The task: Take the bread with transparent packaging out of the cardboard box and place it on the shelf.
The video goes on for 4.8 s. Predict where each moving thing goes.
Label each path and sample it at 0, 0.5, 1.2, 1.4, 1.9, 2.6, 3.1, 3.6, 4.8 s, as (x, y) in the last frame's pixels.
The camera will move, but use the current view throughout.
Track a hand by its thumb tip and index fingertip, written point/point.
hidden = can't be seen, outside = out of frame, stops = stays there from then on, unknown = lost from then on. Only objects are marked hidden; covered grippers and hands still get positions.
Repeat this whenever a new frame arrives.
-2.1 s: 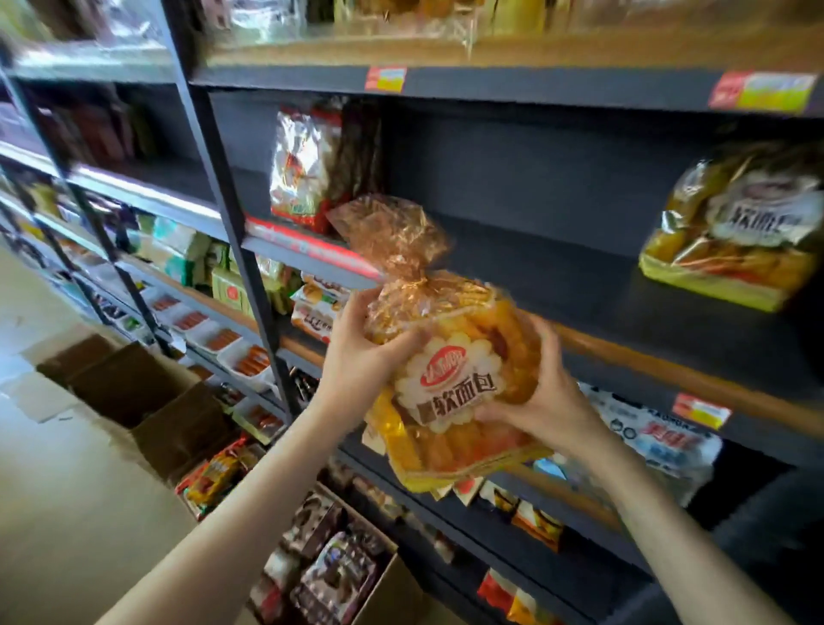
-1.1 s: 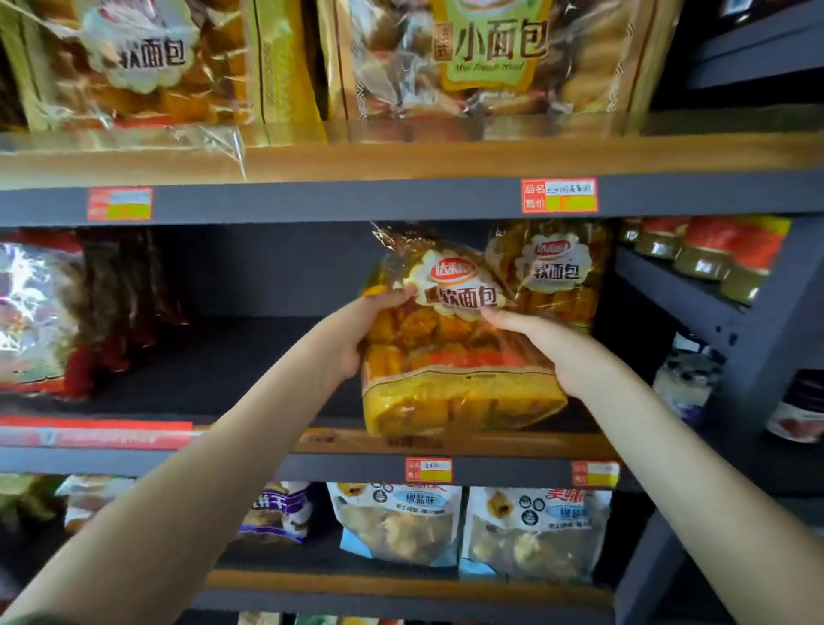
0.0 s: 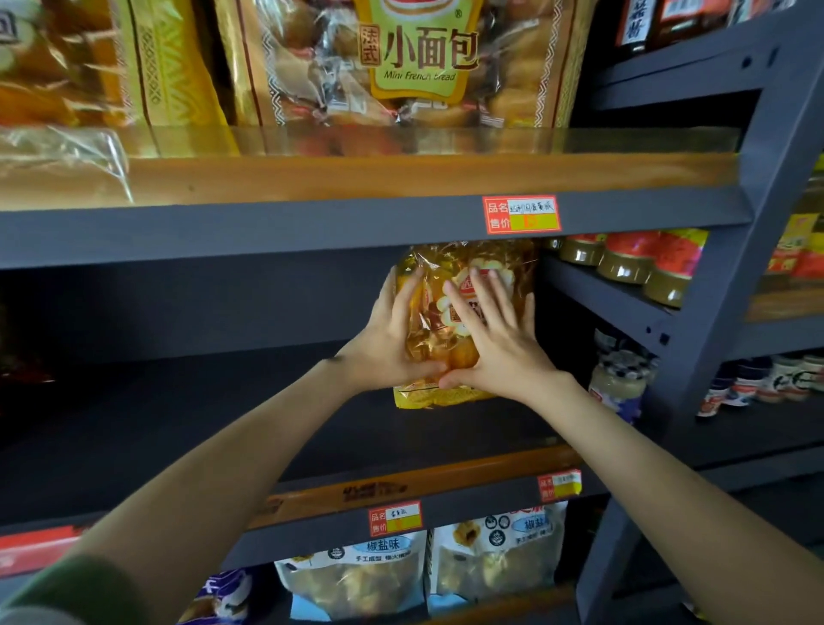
yellow soft bread in transparent bag: (461, 325) (464, 311) (447, 309) (450, 307) (426, 310) (425, 310) (457, 310) (475, 312) (480, 306)
left hand: (449, 363)/(415, 260) (448, 342)/(444, 265) (424, 345)/(417, 281) (416, 348)/(420, 281) (411, 357)/(427, 289) (400, 371)/(394, 278) (433, 361)/(430, 274) (449, 366)/(455, 285) (463, 348)/(429, 259)
right hand: (435, 382)/(453, 279) (457, 353)/(477, 273) (461, 365)/(491, 274) (463, 355)/(513, 266) (449, 345)/(486, 254) (435, 357)/(402, 290) (475, 358)/(444, 288) (494, 347)/(473, 288) (506, 361)/(484, 276)

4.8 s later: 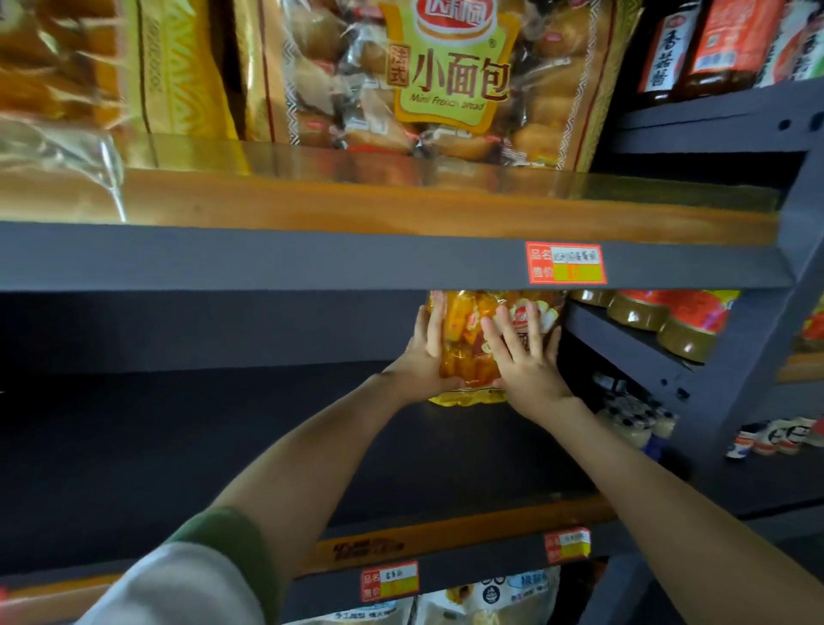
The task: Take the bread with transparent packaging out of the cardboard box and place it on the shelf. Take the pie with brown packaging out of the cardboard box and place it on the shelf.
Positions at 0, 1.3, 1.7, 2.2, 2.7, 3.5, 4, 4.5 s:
yellow soft bread in transparent bag: (487, 341) (465, 345) (469, 344) (470, 336) stops
left hand: (464, 382)/(438, 288) (459, 375)/(451, 300) (462, 370)/(466, 300) (408, 418)/(398, 355) outside outside outside outside
right hand: (506, 397)/(491, 308) (472, 381)/(509, 299) (477, 373)/(519, 298) (420, 425)/(413, 370) outside outside outside outside

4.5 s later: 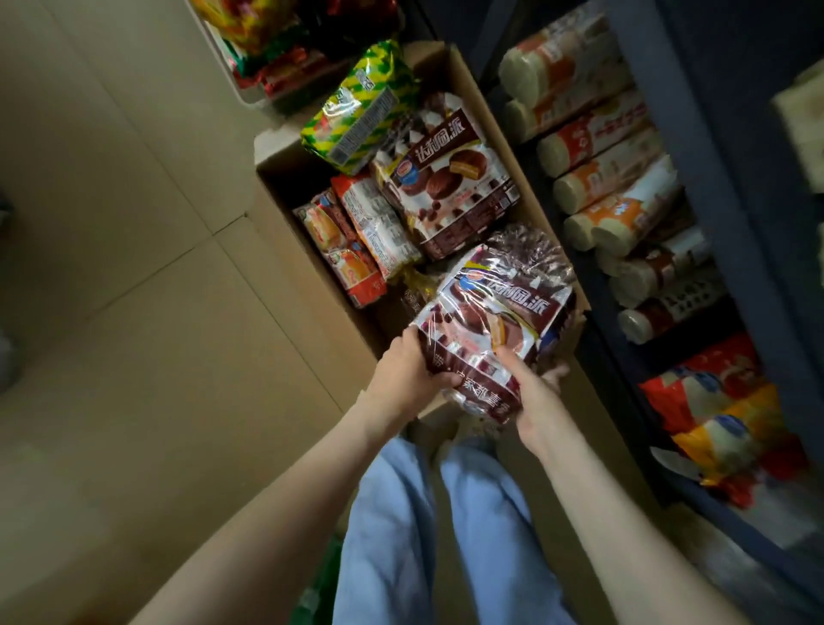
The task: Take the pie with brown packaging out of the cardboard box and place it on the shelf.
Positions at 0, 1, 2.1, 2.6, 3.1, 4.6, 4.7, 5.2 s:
brown chocolate pie pack: hidden hidden hidden hidden hidden (469, 309) (470, 309) (473, 333)

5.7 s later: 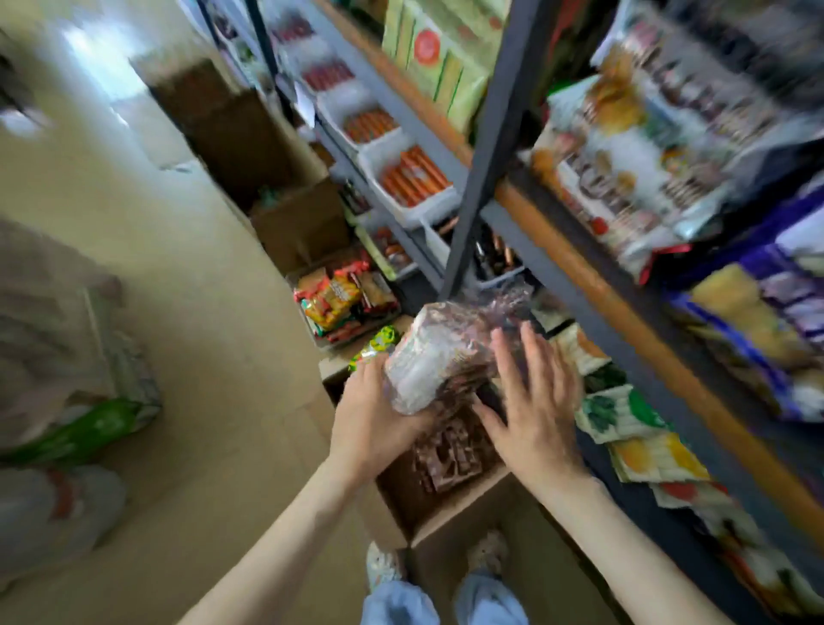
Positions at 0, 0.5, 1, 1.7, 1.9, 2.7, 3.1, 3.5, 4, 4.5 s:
brown chocolate pie pack: (451, 454) (451, 454) (451, 454) (451, 454) (451, 454) (451, 454) (451, 454) (443, 454) (442, 463) (456, 476)

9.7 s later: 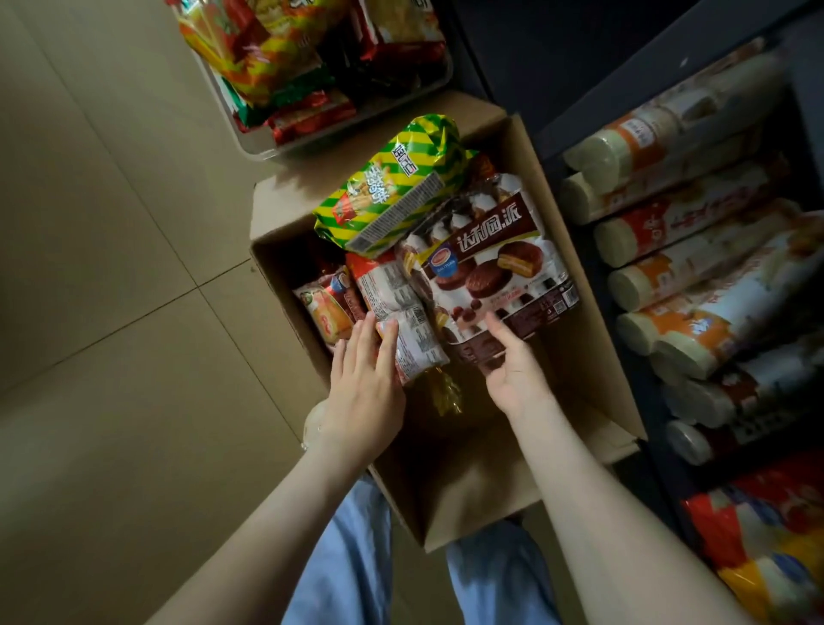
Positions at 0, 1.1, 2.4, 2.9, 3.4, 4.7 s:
brown and white chocolate pie pack: (492, 271) (585, 443) hidden hidden hidden hidden
left hand: (389, 394)/(385, 327) (568, 503)/(428, 395) unknown
right hand: (478, 316)/(490, 312) (577, 565)/(690, 378) unknown

